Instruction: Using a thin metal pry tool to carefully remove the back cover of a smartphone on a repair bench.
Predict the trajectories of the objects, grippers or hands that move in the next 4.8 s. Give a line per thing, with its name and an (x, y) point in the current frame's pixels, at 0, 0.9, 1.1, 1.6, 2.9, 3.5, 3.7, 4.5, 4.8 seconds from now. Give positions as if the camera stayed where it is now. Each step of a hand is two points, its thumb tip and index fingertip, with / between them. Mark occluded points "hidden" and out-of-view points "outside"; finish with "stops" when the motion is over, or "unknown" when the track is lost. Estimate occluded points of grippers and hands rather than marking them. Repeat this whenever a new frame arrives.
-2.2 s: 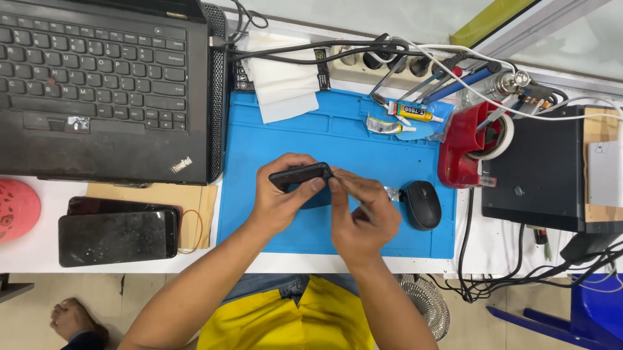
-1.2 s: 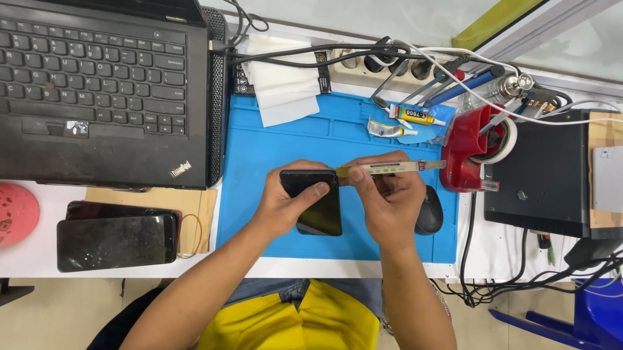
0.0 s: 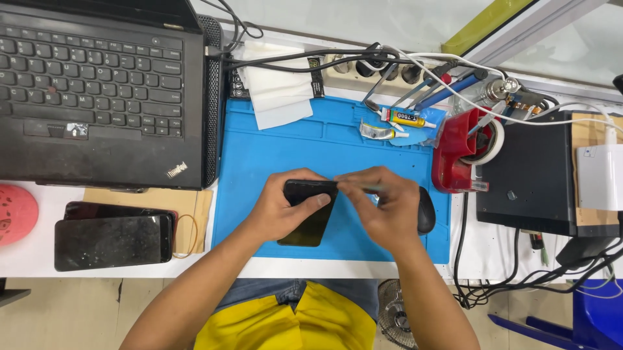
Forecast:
black smartphone: (308, 211) (321, 207) (318, 207) (314, 209) (334, 201) (317, 200) (324, 204) stops
thin metal pry tool: (370, 188) (383, 176) (380, 179) (342, 236) (386, 173) (341, 232) (351, 206) (394, 184) (382, 195)
right hand: (339, 183)/(341, 181) (344, 183)/(345, 177) (341, 184)/(342, 178) (333, 199)/(327, 202) (350, 178)/(350, 177) (334, 191)/(326, 196) (337, 184)/(329, 186) (374, 176)/(368, 173) (360, 175)/(361, 170)

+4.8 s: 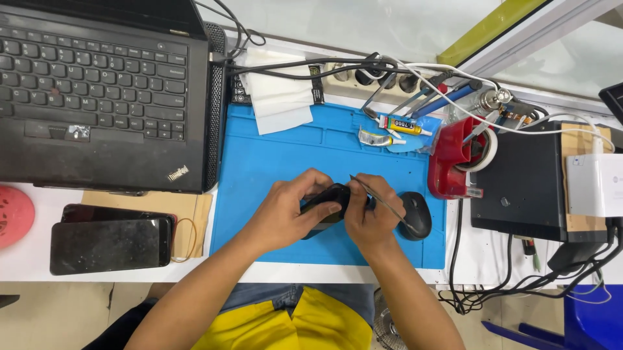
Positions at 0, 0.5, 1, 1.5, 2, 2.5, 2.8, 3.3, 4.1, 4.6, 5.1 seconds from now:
black smartphone: (326, 208) (339, 196) (334, 197) (334, 202) (330, 214) (332, 199) (334, 201) (313, 192) (323, 197) (325, 185) (339, 200)
thin metal pry tool: (382, 201) (412, 185) (403, 185) (394, 195) (405, 228) (425, 192) (442, 201) (360, 241) (397, 229) (373, 271) (429, 202)
left hand: (334, 203)/(337, 190) (329, 199)/(341, 186) (325, 199)/(336, 188) (328, 202)/(339, 195) (332, 203)/(340, 204) (331, 194)/(337, 187) (332, 196)/(338, 190) (324, 193)/(328, 184) (332, 199)/(333, 191) (329, 188)/(324, 178) (348, 217)/(333, 181)
right hand: (360, 181)/(361, 176) (372, 184)/(366, 181) (355, 183)/(351, 180) (356, 185)/(351, 183) (357, 186)/(344, 185) (371, 178)/(363, 173) (361, 187)/(355, 178) (331, 196)/(326, 193) (344, 200)/(339, 198) (346, 223)/(336, 231) (404, 177)/(401, 161)

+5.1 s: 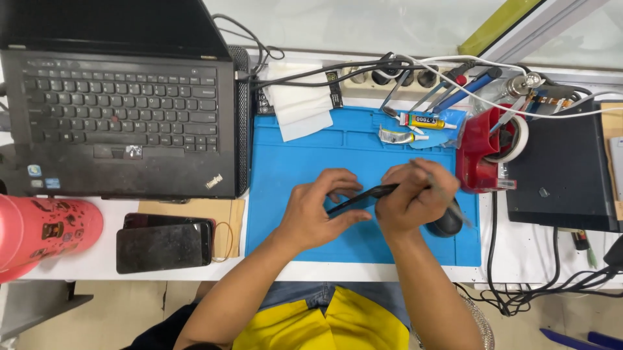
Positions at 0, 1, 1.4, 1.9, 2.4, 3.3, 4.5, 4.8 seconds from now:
black smartphone: (362, 198) (313, 174) (316, 176) (329, 197) (333, 198) (312, 179) (290, 178) (290, 178)
thin metal pry tool: (441, 192) (369, 180) stops
crumpled silver glue tube: (396, 137) (396, 137) (396, 134) (351, 174) (354, 172) (368, 131) (374, 142) (374, 142)
small white glue cap with pin: (422, 138) (422, 138) (419, 137) hidden hidden hidden (335, 211) (333, 212)
left hand: (372, 214)/(355, 180) (320, 162)/(311, 144) (321, 163)/(319, 152) (354, 193)/(348, 175) (358, 194)/(350, 175) (324, 167)/(319, 154) (302, 186)/(289, 150) (303, 184)/(287, 149)
right hand: (426, 172)/(423, 157) (376, 192)/(392, 199) (421, 144)/(422, 133) (354, 176)/(344, 184) (359, 173)/(348, 183) (391, 147)/(387, 150) (338, 215)/(332, 207) (337, 215)/(331, 205)

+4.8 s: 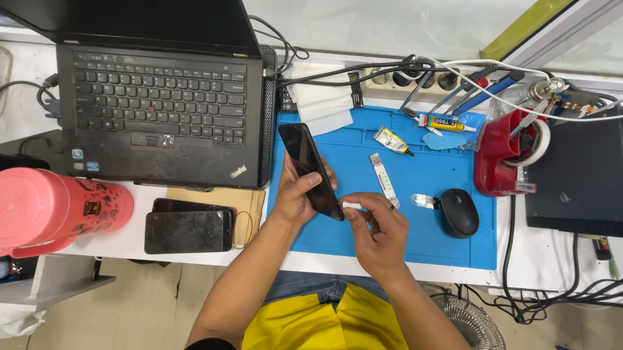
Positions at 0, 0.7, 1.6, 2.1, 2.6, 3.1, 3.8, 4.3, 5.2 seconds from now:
black smartphone: (311, 171) (314, 162) (321, 162) (322, 158) (324, 155) (321, 153) (313, 157) (316, 158) (322, 167)
thin metal pry tool: (385, 181) (385, 181) (385, 181) (385, 181) (385, 181) (385, 181) (385, 181) (379, 189) (414, 203)
small white glue cap with pin: (351, 205) (393, 179) (408, 171) stops
black SIM card tray: hidden hidden hidden hidden hidden (359, 191) (429, 173) stops
left hand: (323, 178)/(310, 144) (333, 168)/(311, 147) (340, 166)/(324, 141) (340, 161)/(323, 133) (339, 154)/(318, 123) (337, 149)/(312, 120) (328, 157)/(310, 142) (331, 170)/(314, 141) (338, 177)/(327, 163)
right hand: (355, 209)/(349, 199) (391, 180)/(385, 175) (354, 192)/(353, 193) (357, 187)/(351, 182) (358, 177)/(355, 178) (362, 171)/(355, 173) (420, 163)/(421, 159) (382, 192)/(384, 177) (378, 180)/(392, 187)

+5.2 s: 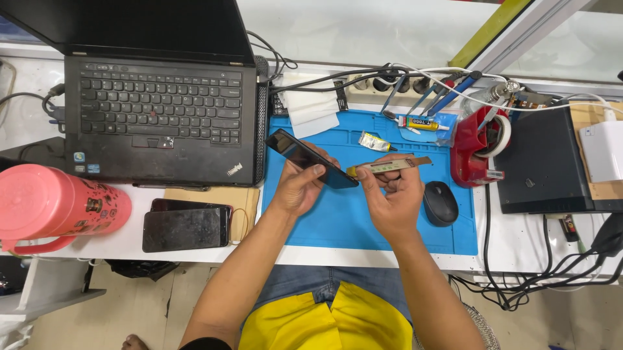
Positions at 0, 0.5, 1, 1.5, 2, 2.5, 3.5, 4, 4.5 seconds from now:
black smartphone: (311, 159) (312, 159) (312, 158) (313, 161) (312, 160) (312, 160) (311, 160) (313, 166) (315, 182)
thin metal pry tool: (389, 166) (382, 171) (378, 184) (389, 186) (381, 190) (361, 214) (379, 190) (373, 240) (414, 182)
left hand: (327, 168)/(316, 156) (328, 168)/(319, 157) (327, 166)/(322, 155) (329, 169)/(321, 154) (328, 169)/(322, 157) (331, 167)/(327, 160) (331, 167)/(325, 163) (326, 170)/(320, 160) (323, 193)/(315, 179)
right hand: (362, 165)/(374, 169) (358, 168)/(372, 170) (355, 176)/(364, 178) (361, 180)/(363, 176) (358, 181)/(357, 178) (349, 182)/(348, 181) (353, 176)/(352, 176) (346, 206)/(339, 205) (377, 183)/(373, 182)

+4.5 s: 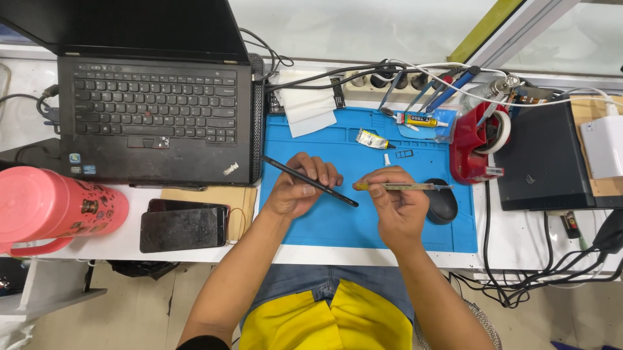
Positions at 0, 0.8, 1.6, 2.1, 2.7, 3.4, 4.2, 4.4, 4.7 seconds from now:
black smartphone: (311, 182) (308, 170) (307, 170) (311, 167) (310, 167) (310, 167) (315, 170) (319, 175) (320, 174)
thin metal pry tool: (402, 186) (383, 194) (374, 190) (372, 205) (371, 204) (362, 192) (384, 174) (377, 172) (375, 172)
left hand: (319, 193)/(311, 179) (324, 183)/(318, 172) (326, 181)/(319, 169) (327, 174)/(326, 168) (328, 173)/(327, 166) (335, 169)/(333, 163) (326, 161)/(320, 157) (331, 166)/(322, 160) (331, 165)/(323, 160)
right hand: (374, 182)/(369, 181) (350, 186)/(355, 183) (345, 177)/(347, 177) (342, 178)/(343, 178) (346, 177)/(345, 174) (345, 170)/(340, 166) (357, 168)/(353, 164) (347, 165)/(346, 159) (346, 164)/(345, 160)

